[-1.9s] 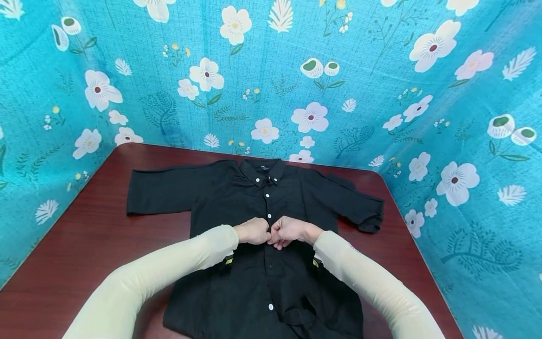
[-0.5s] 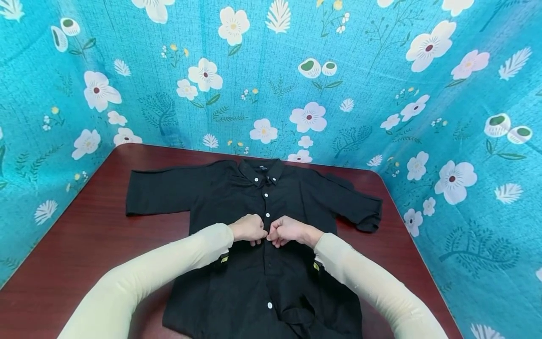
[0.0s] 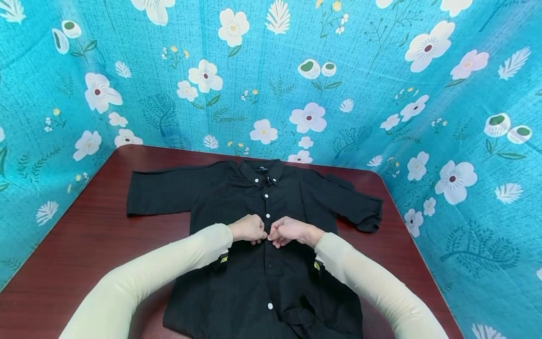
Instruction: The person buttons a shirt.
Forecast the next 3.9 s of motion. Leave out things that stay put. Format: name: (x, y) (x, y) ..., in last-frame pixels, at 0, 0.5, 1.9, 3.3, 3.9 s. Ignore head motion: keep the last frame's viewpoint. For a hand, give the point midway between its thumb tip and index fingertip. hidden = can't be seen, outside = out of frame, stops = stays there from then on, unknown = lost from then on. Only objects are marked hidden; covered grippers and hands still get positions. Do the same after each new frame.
left hand: (266, 238) (267, 239) (268, 242) (265, 253) (267, 261)
right hand: (275, 240) (275, 239) (276, 242) (277, 248) (278, 259)

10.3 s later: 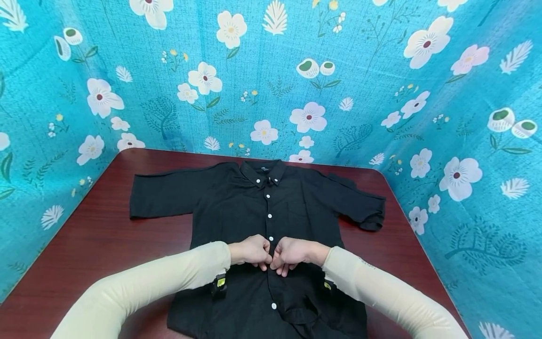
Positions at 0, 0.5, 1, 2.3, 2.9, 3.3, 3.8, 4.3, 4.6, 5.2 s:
left hand: (271, 261) (273, 265) (272, 264) (271, 267) (271, 268) (271, 268) (271, 267) (270, 280) (271, 288) (272, 303)

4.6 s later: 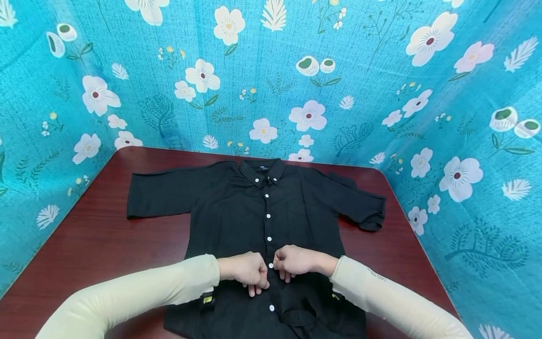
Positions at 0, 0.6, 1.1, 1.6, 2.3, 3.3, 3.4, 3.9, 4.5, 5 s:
left hand: (269, 289) (270, 304) (268, 313) stops
right hand: (280, 269) (281, 272) (282, 287) (284, 304) (286, 310) (286, 307) (288, 306) (284, 308) (287, 304) (287, 302)

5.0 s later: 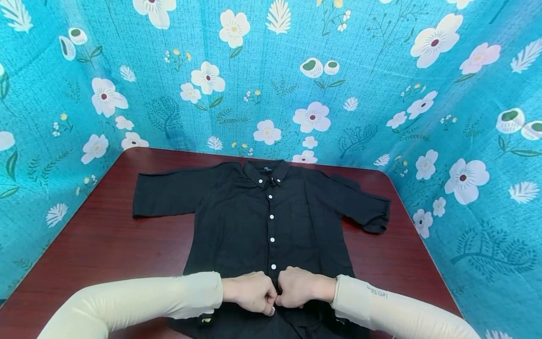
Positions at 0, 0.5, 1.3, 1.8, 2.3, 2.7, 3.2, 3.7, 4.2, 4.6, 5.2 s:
right hand: (290, 303) (289, 295) (293, 305) (289, 308) (290, 306) (292, 304) (287, 310) (287, 311) (284, 310) stops

